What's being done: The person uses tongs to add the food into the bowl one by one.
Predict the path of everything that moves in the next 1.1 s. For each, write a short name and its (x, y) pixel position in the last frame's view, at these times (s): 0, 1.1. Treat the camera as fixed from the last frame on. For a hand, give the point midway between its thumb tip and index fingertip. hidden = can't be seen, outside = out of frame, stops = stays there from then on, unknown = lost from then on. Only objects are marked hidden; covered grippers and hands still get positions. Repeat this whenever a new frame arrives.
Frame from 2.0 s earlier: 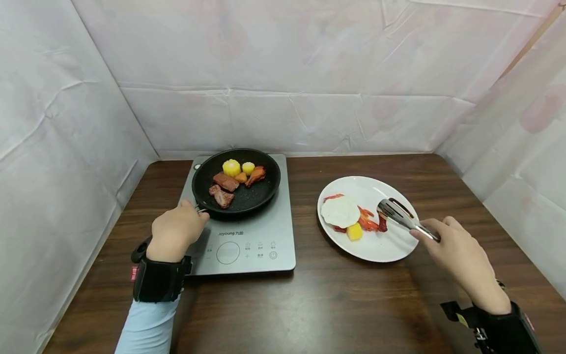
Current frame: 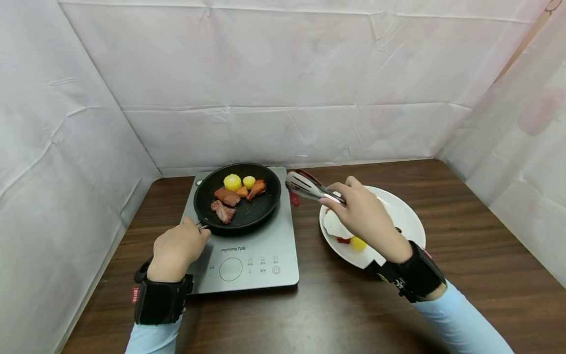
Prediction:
metal tongs: (317, 189) (229, 202)
dark red meat slice: (294, 198) (218, 215)
right hand: (324, 198) (238, 207)

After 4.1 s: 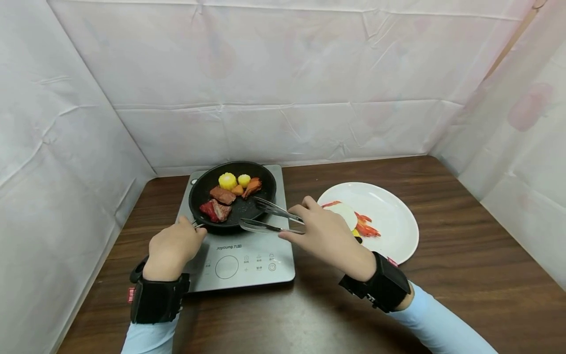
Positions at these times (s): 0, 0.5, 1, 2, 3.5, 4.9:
metal tongs: (276, 218) (324, 218) (360, 210) (368, 211) (358, 197) (279, 174)
fried egg: (345, 215) (345, 215) (345, 215) (338, 220) (327, 207) (256, 184)
right hand: (284, 227) (328, 223) (367, 220) (376, 224) (369, 211) (288, 187)

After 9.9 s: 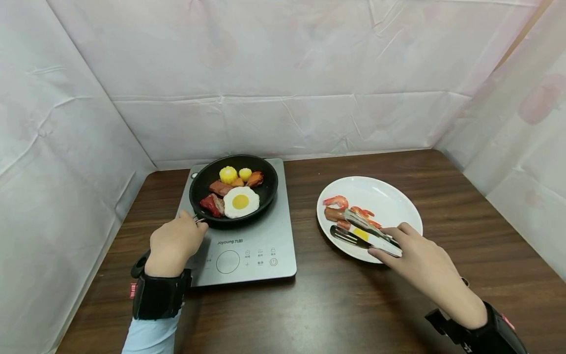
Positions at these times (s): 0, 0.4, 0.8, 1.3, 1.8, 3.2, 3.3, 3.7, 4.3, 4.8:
metal tongs: (367, 234) (376, 237) (378, 238) (380, 237) (378, 235) (323, 198) (315, 193) (286, 180) (274, 180) (275, 183)
yellow corn piece: (361, 234) (361, 234) (361, 234) (360, 236) (355, 235) (303, 201) (296, 196) (269, 182) (261, 184) (260, 187)
right hand: (374, 244) (384, 248) (385, 249) (389, 251) (387, 249) (335, 211) (328, 208) (294, 190) (282, 189) (281, 190)

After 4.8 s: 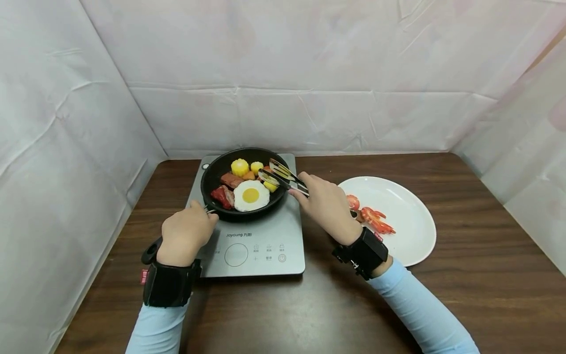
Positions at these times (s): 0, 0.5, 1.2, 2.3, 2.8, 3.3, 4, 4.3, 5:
metal tongs: (287, 179) (284, 182) (289, 183) (370, 208) (392, 210) (394, 212) (392, 211) (388, 210) (382, 206)
red-orange shrimp: (381, 225) (381, 225) (381, 225) (381, 225) (381, 225) (381, 225) (374, 218) (366, 213) (354, 206)
right hand: (292, 187) (291, 189) (296, 192) (378, 212) (401, 214) (401, 215) (398, 212) (394, 212) (392, 208)

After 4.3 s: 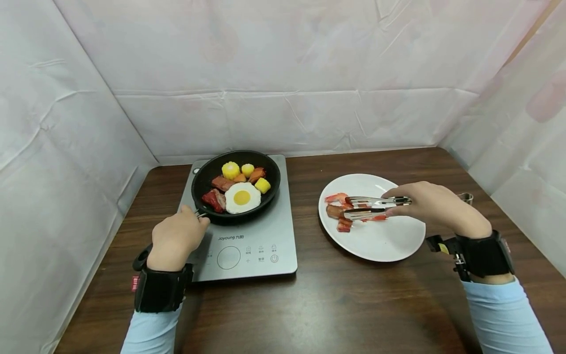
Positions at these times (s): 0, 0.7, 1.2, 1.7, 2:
metal tongs: (378, 206) (372, 202) (357, 192) (339, 185) (321, 176)
red-orange shrimp: (356, 210) (344, 204) (328, 195) (311, 188) (293, 178)
right hand: (384, 208) (381, 204) (365, 195) (346, 188) (329, 179)

